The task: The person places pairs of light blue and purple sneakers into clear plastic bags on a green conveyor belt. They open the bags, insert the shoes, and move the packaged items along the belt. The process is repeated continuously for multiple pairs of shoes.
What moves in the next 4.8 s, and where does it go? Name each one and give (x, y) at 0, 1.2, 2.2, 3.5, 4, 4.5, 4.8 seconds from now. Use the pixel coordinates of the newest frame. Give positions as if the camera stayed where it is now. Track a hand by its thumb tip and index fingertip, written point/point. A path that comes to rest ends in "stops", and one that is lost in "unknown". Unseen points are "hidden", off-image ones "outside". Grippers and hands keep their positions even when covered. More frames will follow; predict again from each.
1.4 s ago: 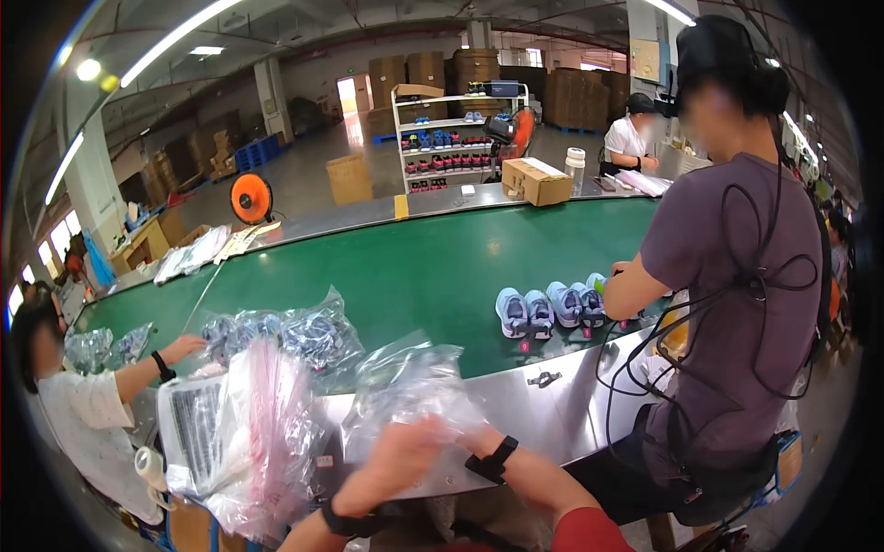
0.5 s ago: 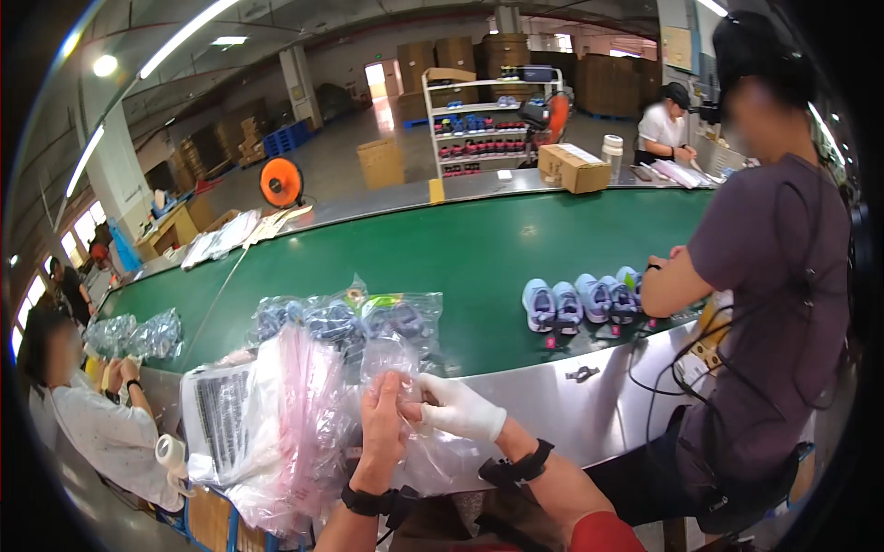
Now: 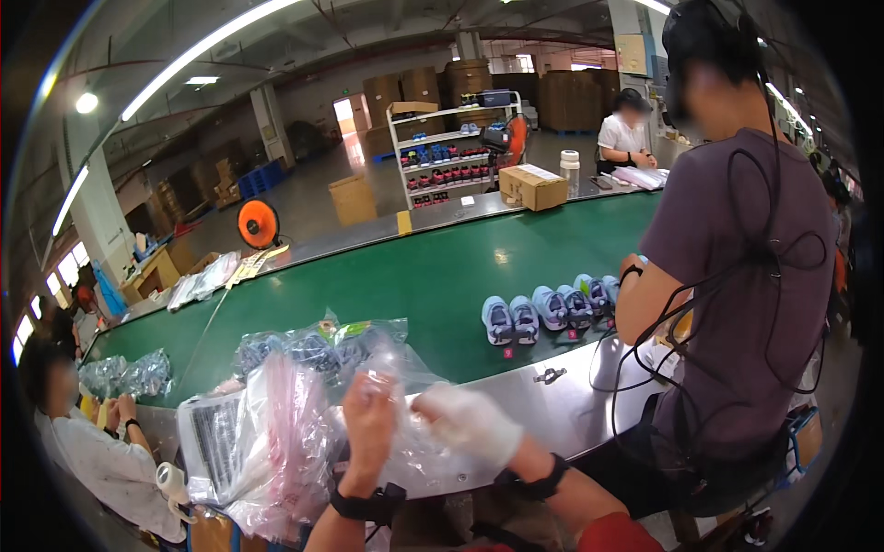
pair of light blue and purple sneakers: (510, 319) (447, 337) (305, 418) (318, 353) stops
clear plastic bag: (412, 407) (356, 396) (312, 407) (324, 351) stops
clear plastic bag: hidden hidden hidden (353, 441) (390, 429) (396, 379) (375, 384)
left hand: (390, 388)/(394, 391) (355, 397)/(351, 393) (357, 361)/(361, 363) (342, 398)/(350, 398) (357, 409)/(366, 402) (361, 447)/(358, 442) (348, 358)/(353, 358)
right hand: (422, 420)/(424, 408) (444, 360)/(458, 349) (368, 467)/(368, 456) (356, 425)/(364, 432) (374, 436)/(371, 420) (370, 376)/(375, 352) (370, 418)/(373, 407)

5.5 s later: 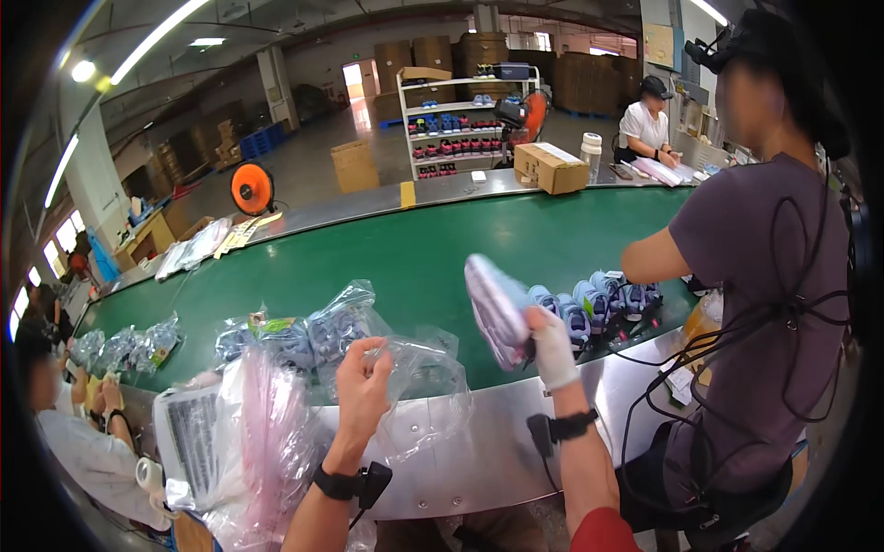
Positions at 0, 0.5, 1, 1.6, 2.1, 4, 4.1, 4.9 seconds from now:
pair of light blue and purple sneakers: (500, 310) (405, 422) (400, 410) (376, 410) (395, 322) (354, 338) stops
clear plastic bag: (418, 391) (401, 384) (391, 407) (386, 410) (394, 319) (357, 340) stops
bunch of clear bags with pink strips: hidden hidden hidden hidden hidden (206, 403) (204, 405) (150, 394)
left hand: (386, 356)/(385, 348) (470, 399)/(469, 390) (437, 442)/(441, 436) (524, 443)/(531, 431) (410, 478)/(394, 431) (187, 422)/(200, 422) (191, 427)/(201, 425) (111, 355)/(119, 365)
right hand: (529, 312)/(512, 320) (419, 448)/(424, 439) (416, 453)/(425, 436) (394, 455)/(395, 443) (380, 365)/(392, 361) (217, 472)/(200, 444) (217, 475)/(200, 448) (378, 443)/(371, 431)

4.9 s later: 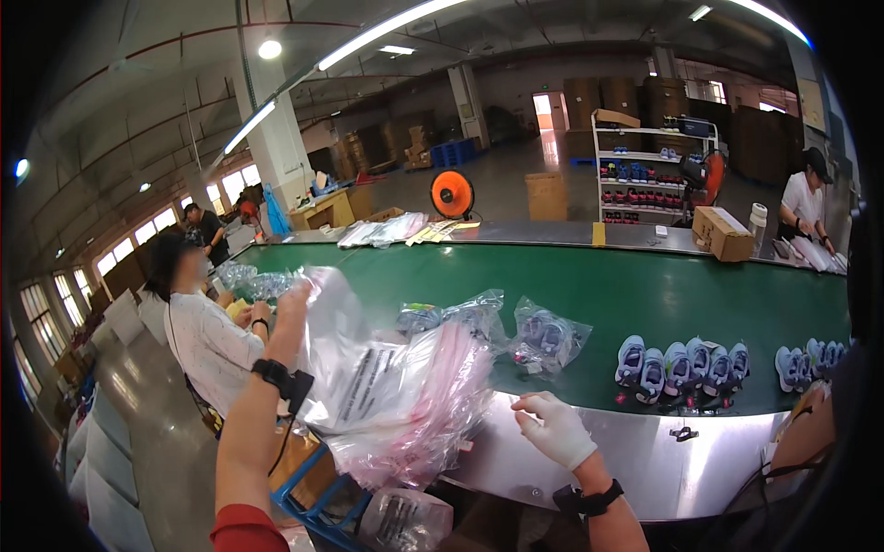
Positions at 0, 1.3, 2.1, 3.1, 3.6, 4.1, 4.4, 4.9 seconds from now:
pair of light blue and purple sneakers: (641, 366) (641, 366) (641, 366) (601, 392) (561, 420) (566, 326) (546, 335) (546, 335)
bunch of clear bags with pink strips: (329, 324) (614, 386) (491, 352) (566, 374) (619, 441) (574, 369) (517, 399) (511, 392)
clear plastic bag: hidden (635, 432) (587, 388) (594, 415) (574, 421) (570, 331) (547, 337) (547, 337)
left hand: (305, 283)/(308, 293) (621, 429)/(626, 422) (502, 349)/(498, 361) (587, 380)/(590, 368) (613, 439)/(617, 434) (573, 399)/(567, 398) (501, 381)/(508, 382) (494, 367)/(503, 369)
right hand: (518, 417)/(516, 409) (585, 429)/(590, 414) (608, 377)/(608, 365) (593, 432)/(607, 419) (549, 458)/(550, 449) (551, 354)/(556, 340) (546, 393)/(546, 396) (606, 410)/(618, 408)

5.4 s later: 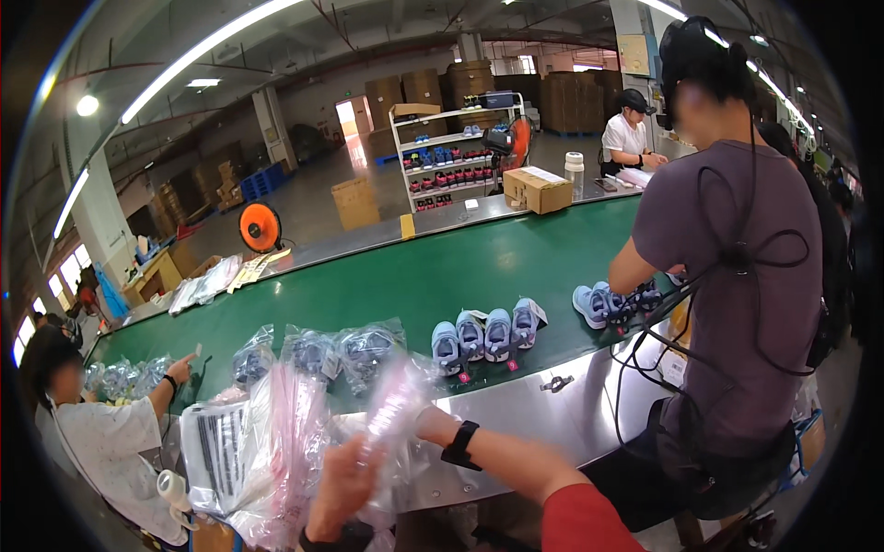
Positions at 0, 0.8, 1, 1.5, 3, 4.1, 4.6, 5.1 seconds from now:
pair of light blue and purple sneakers: (459, 341) (445, 343) (444, 342) (446, 392) (354, 333) stops
pair of light blue and purple sneakers: (511, 328) (511, 328) (511, 328) (511, 328) (511, 328) (511, 328) (511, 328) (443, 342)
bunch of clear bags with pink strips: (391, 421) (320, 395) (309, 396) (343, 416) (346, 417) (417, 433) (324, 408) (334, 409)
clear plastic bag: (398, 442) (384, 406) (376, 416) (393, 440) (380, 350) (346, 338) stops
clear plastic bag: hidden hidden hidden hidden hidden (406, 418) (377, 411) (397, 417)
left hand: (381, 448)/(376, 449) (322, 406)/(321, 412) (314, 410)/(313, 415) (332, 389)/(336, 390) (323, 408)/(331, 401) (429, 492)/(432, 485) (299, 404)/(306, 406) (315, 410)/(318, 409)
right hand: (389, 421)/(386, 403) (428, 382)/(442, 364) (430, 372)/(442, 359) (493, 384)/(472, 375) (408, 393)/(406, 384) (402, 437)/(397, 422) (405, 382)/(396, 367) (426, 372)/(433, 362)

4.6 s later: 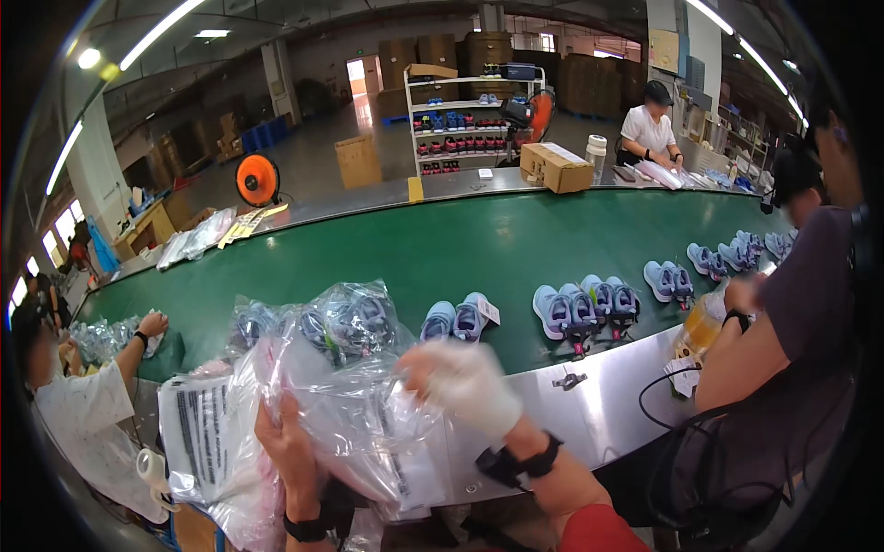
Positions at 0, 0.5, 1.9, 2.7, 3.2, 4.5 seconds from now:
pair of light blue and purple sneakers: (454, 322) (446, 321) (437, 414) (380, 325) stops
pair of light blue and purple sneakers: (564, 309) (564, 309) (564, 309) (564, 309) (564, 309) (495, 321)
bunch of clear bags with pink strips: (315, 400) (327, 402) (417, 362) (357, 417) (334, 426) (375, 381)
clear plastic bag: (380, 414) (402, 420) (434, 393) (397, 330) (384, 324) (384, 324)
clear plastic bag: hidden hidden hidden hidden (391, 440) (445, 409)
left hand: (287, 396)/(294, 397) (305, 403)/(308, 401) (440, 365)/(441, 357) (315, 390)/(337, 384) (286, 395)/(295, 381) (352, 386)/(352, 388)
right hand: (413, 380)/(403, 360) (426, 354)/(434, 342) (420, 469)/(402, 448) (406, 372)/(413, 380) (447, 421)/(457, 420) (474, 350)/(492, 340)

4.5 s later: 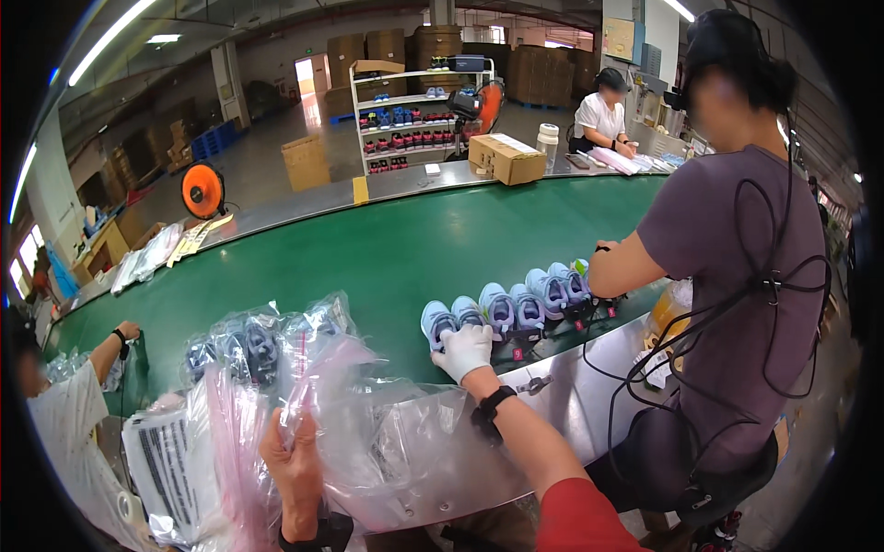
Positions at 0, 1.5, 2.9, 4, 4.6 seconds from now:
pair of light blue and purple sneakers: (453, 324) (363, 341) (339, 329) stops
pair of light blue and purple sneakers: (511, 309) (511, 309) (511, 309) (455, 317) (421, 447)
bunch of clear bags with pink strips: (329, 407) (353, 402) (421, 477) (324, 391) (339, 391)
clear plastic bag: (405, 435) (361, 347) (342, 329) stops
clear plastic bag: hidden hidden (378, 451) (395, 419) (395, 452)
left hand: (305, 415)/(306, 416) (374, 441)/(366, 435) (436, 523)/(424, 521) (320, 390)/(320, 388) (331, 389)/(335, 381)
right hand: (433, 356)/(451, 343) (342, 355)/(344, 339) (354, 445)/(350, 436) (434, 349)/(448, 340) (458, 444)/(469, 431)

